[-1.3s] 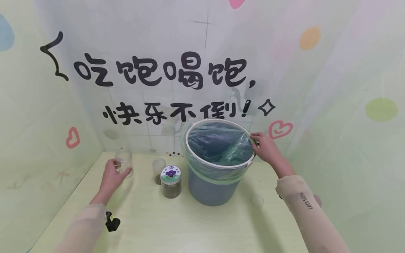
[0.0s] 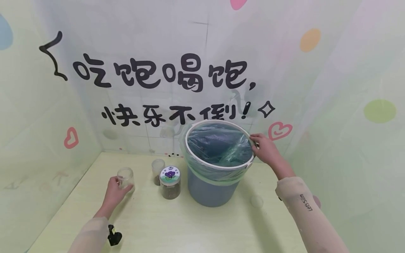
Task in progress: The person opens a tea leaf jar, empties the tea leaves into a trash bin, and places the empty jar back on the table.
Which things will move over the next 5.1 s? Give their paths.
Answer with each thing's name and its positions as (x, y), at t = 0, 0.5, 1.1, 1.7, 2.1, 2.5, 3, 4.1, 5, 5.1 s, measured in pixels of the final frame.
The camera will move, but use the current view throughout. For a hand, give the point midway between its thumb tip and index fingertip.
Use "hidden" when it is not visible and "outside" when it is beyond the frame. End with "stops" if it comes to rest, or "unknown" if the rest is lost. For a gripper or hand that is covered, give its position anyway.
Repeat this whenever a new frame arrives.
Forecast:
left hand: (120, 181) (120, 182) (118, 179) (117, 174) (118, 169) (121, 165) (126, 161) (142, 162) (149, 167) (149, 168)

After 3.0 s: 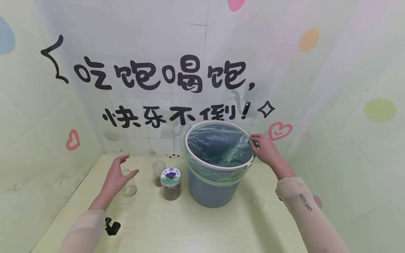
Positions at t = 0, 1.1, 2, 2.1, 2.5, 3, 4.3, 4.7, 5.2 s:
tall clear tea jar: (158, 174) (158, 174) (158, 174) (158, 174) (159, 172) (158, 172) (151, 157) (155, 143) (175, 140)
translucent jar lid: (159, 166) (159, 166) (159, 166) (159, 166) (159, 165) (158, 166) (152, 145) (161, 132) (186, 132)
left hand: (127, 162) (143, 162) (150, 168) (150, 169) (151, 171) (152, 172) (145, 155) (150, 144) (169, 139)
right hand: (246, 141) (245, 141) (245, 141) (245, 141) (245, 141) (245, 141) (246, 141) (246, 135) (226, 136)

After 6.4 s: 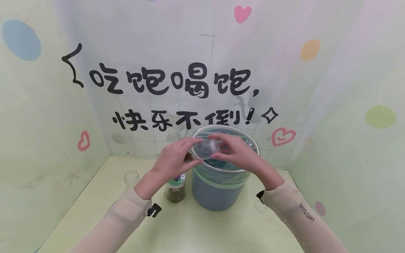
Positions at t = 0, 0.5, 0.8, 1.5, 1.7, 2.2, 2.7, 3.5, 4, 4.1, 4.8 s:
translucent jar lid: (214, 147) (213, 146) (212, 146) (212, 147) (212, 148) (213, 149) (213, 148) (214, 150) (220, 146) (224, 144) (237, 146)
left hand: (197, 151) (195, 150) (194, 151) (194, 152) (193, 153) (193, 153) (194, 153) (194, 156) (191, 155) (189, 155) (187, 154)
right hand: (204, 147) (206, 144) (205, 147) (204, 146) (204, 149) (205, 150) (202, 144) (202, 151) (209, 147) (213, 145) (226, 148)

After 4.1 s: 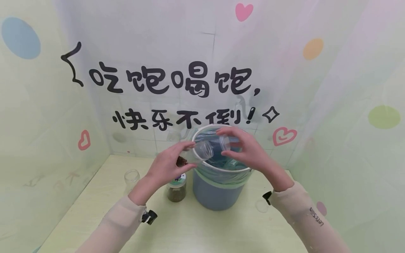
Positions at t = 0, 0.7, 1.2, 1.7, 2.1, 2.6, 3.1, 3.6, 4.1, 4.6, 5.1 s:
tall clear tea jar: (195, 154) (193, 154) (192, 154) (191, 154) (191, 154) (191, 155) (189, 154) (188, 155) stops
translucent jar lid: (225, 143) (238, 146) (246, 148) (256, 150) (263, 153) (271, 161) (278, 178) (279, 188) (277, 196) (274, 205) (274, 206)
left hand: (190, 155) (187, 154) (186, 154) (186, 155) (185, 155) (185, 155) (184, 155) (182, 156) stops
right hand: (213, 145) (227, 148) (235, 150) (247, 151) (254, 153) (263, 161) (269, 177) (270, 188) (268, 195) (268, 205) (268, 206)

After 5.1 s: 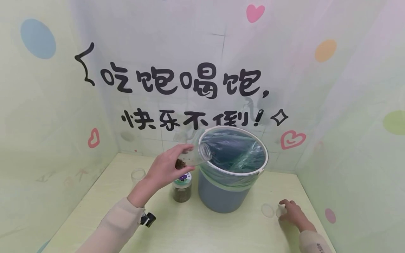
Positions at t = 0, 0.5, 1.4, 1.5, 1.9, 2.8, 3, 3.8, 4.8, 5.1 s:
tall clear tea jar: (194, 157) (193, 157) (193, 157) (193, 157) (194, 157) (193, 157) (193, 157) (196, 149) (201, 114) (203, 100)
left hand: (188, 157) (187, 158) (187, 158) (187, 158) (188, 157) (188, 158) (188, 157) (190, 149) (197, 114) (199, 102)
right hand: (274, 210) (277, 197) (276, 169) (275, 165) (272, 152) (255, 146) (254, 148) stops

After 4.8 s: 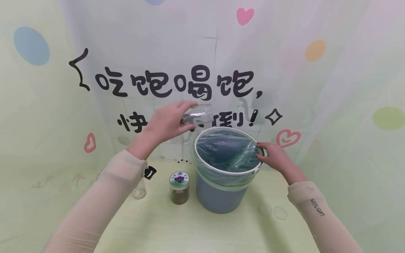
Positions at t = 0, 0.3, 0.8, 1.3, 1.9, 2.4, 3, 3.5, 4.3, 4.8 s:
tall clear tea jar: (195, 115) (197, 102) (202, 95) (205, 99) (209, 100) (212, 102) (214, 103) (215, 107) (215, 110) (215, 114)
left hand: (191, 116) (193, 104) (196, 97) (199, 100) (202, 102) (207, 101) (208, 100) (209, 102) (210, 107) (211, 114)

